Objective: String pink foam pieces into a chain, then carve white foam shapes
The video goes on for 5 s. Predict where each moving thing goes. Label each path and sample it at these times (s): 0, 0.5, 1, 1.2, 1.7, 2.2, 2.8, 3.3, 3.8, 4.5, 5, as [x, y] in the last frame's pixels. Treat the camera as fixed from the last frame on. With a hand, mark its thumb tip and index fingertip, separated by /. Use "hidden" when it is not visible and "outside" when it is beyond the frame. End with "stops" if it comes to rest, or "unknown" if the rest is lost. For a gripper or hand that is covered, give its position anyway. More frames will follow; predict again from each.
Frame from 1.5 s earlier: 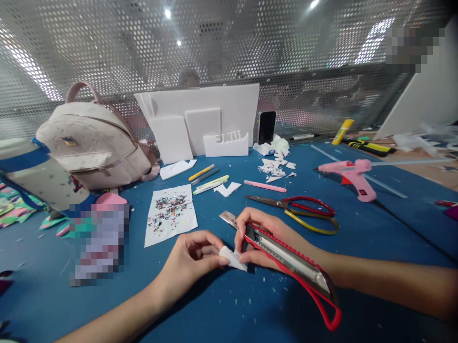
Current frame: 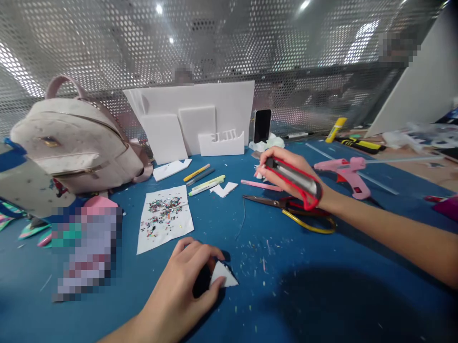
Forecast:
red and black utility knife: [292, 179] [279, 164] [281, 161] [284, 156] [284, 155] [284, 150] [281, 148] [282, 158] [290, 150] [281, 149] [278, 144]
right hand: [261, 170]/[262, 166] [267, 161]/[267, 155] [276, 156]/[271, 152] [278, 157]/[274, 148] [269, 158]/[275, 145] [269, 152]/[275, 143] [264, 154]/[273, 144] [267, 153]/[270, 150] [265, 157]/[276, 145] [258, 150]/[265, 148] unknown

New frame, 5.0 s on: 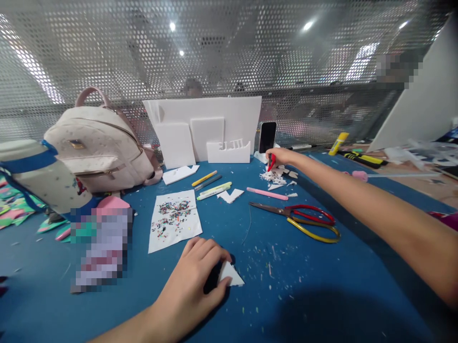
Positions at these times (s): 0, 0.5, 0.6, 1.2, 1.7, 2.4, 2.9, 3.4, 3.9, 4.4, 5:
red and black utility knife: [284, 155] [282, 151] [287, 149] [320, 211] [300, 228] [304, 254] [295, 259] [298, 257] [339, 252] [335, 269] [328, 278]
notched white foam piece: hidden [265, 157] [263, 157] [246, 231] [239, 228] [256, 255] [257, 259] [257, 256] [258, 255] stops
left hand: [224, 275]/[234, 267] [222, 275]/[234, 268] [222, 276]/[234, 267] [238, 232]/[239, 225] [237, 232]/[226, 235] [237, 248]/[242, 244] [240, 268]/[253, 260] [236, 264]/[254, 262] [258, 295]/[261, 266] [266, 311]/[262, 262] [273, 316]/[265, 264]

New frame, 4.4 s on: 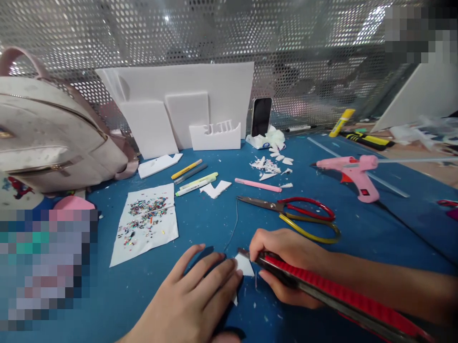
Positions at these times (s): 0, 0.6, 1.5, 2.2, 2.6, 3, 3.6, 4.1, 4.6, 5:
red and black utility knife: [336, 295] [326, 305] [320, 311] [324, 311] [301, 273] [297, 275] [291, 278] [298, 284] [318, 286] [331, 260]
notched white foam piece: [243, 267] [243, 264] [242, 263] [242, 261] [242, 264] [242, 266] [242, 271] [237, 282] [236, 280] [233, 280]
small white foam offcut: hidden hidden hidden hidden hidden hidden hidden hidden [245, 264] [247, 253]
left hand: outside/[244, 275] outside/[248, 279] outside/[246, 277] [245, 337]/[246, 277] outside/[247, 278] [245, 338]/[249, 281] [230, 314]/[246, 282] [221, 289]/[239, 295] [221, 285]/[237, 292] [218, 278]/[232, 291]
right hand: [263, 273]/[253, 262] [264, 278]/[271, 284] [272, 283]/[285, 301] [285, 290]/[299, 306] [251, 267]/[254, 258] [248, 255]/[245, 258] [249, 261]/[247, 262] [252, 280]/[255, 268] [241, 283]/[248, 255] [244, 261]/[258, 239]

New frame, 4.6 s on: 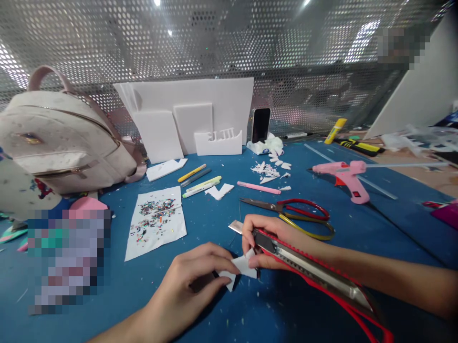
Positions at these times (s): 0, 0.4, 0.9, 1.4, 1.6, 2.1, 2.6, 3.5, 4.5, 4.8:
red and black utility knife: [311, 269] [321, 247] [301, 204] [283, 162] [279, 161] [290, 242] [291, 249] [319, 278] [323, 285] [326, 283]
notched white foam piece: [242, 268] [240, 268] [233, 260] [230, 258] [231, 259] [230, 253] [238, 260] [236, 254] stops
small white foam offcut: [250, 254] [251, 245] [260, 192] hidden hidden hidden hidden hidden hidden hidden
left hand: [229, 273]/[243, 277] [226, 266]/[238, 276] [228, 268]/[239, 262] [226, 266]/[235, 252] [226, 266]/[236, 252] [225, 264]/[234, 247] [216, 274]/[241, 273] [213, 270]/[244, 250] [218, 267]/[240, 256] [219, 266]/[240, 255]
right hand: [247, 270]/[252, 247] [249, 250]/[260, 233] [257, 193]/[267, 186] [262, 158]/[268, 154] [260, 159]/[268, 155] [243, 243]/[248, 225] [240, 239]/[250, 224] [263, 285]/[242, 277] [268, 284]/[276, 289] [267, 284]/[267, 288]

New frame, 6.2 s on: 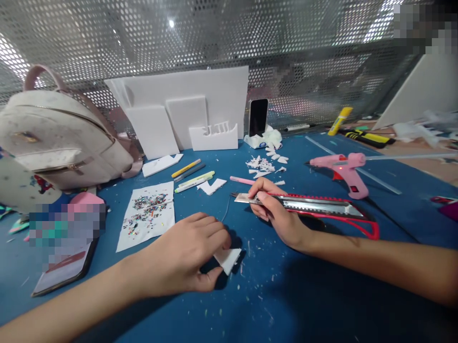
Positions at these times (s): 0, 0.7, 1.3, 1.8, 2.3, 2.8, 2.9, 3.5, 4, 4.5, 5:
red and black utility knife: [311, 207] [307, 218] [300, 257] [284, 265] [285, 271] [286, 275] [288, 276] [292, 281] [295, 267] [272, 265] [273, 267]
notched white foam piece: [228, 258] [218, 256] [225, 256] [224, 254] [224, 254] [225, 253] [225, 254] stops
left hand: [221, 262]/[224, 257] [212, 240]/[218, 240] [215, 279]/[227, 262] [221, 291]/[231, 263] [220, 287]/[229, 263] [221, 287]/[230, 264] [220, 287]/[231, 264] [219, 287]/[230, 264] [220, 286]/[228, 265] [214, 283]/[224, 269] [214, 284]/[224, 268]
right hand: [256, 190]/[253, 199] [249, 201]/[249, 202] [241, 250]/[235, 241] [241, 256]/[236, 256] [242, 260]/[245, 263] [246, 261]/[252, 266] [248, 261]/[251, 266] [255, 269]/[262, 272] [250, 257]/[248, 258] [230, 252]/[231, 249] [236, 252]/[232, 249]

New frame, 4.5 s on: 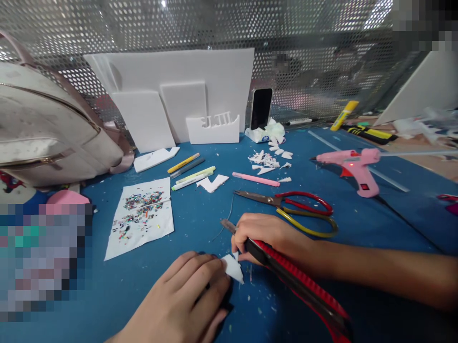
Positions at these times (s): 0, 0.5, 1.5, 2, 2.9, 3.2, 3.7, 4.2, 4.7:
red and black utility knife: [290, 276] [291, 278] [285, 286] [288, 291] [286, 251] [278, 156] [346, 196] [290, 300] [284, 319]
notched white foam piece: [233, 268] [232, 266] [233, 269] [231, 272] [230, 273] [223, 273] [218, 301] [224, 284] [224, 283]
left hand: [224, 300]/[233, 279] [225, 302]/[233, 280] [221, 303]/[232, 285] [215, 301]/[233, 286] [216, 301]/[233, 281] [222, 289]/[219, 245] [201, 282]/[233, 276] [215, 304]/[229, 289] [212, 301]/[228, 287]
right hand: [239, 260]/[241, 256] [246, 259]/[242, 256] [241, 259]/[242, 263] [244, 261]/[245, 271] [248, 223]/[248, 228] [259, 146]/[262, 142] [263, 189]/[257, 196] [258, 292]/[243, 282] [247, 305]/[254, 306]

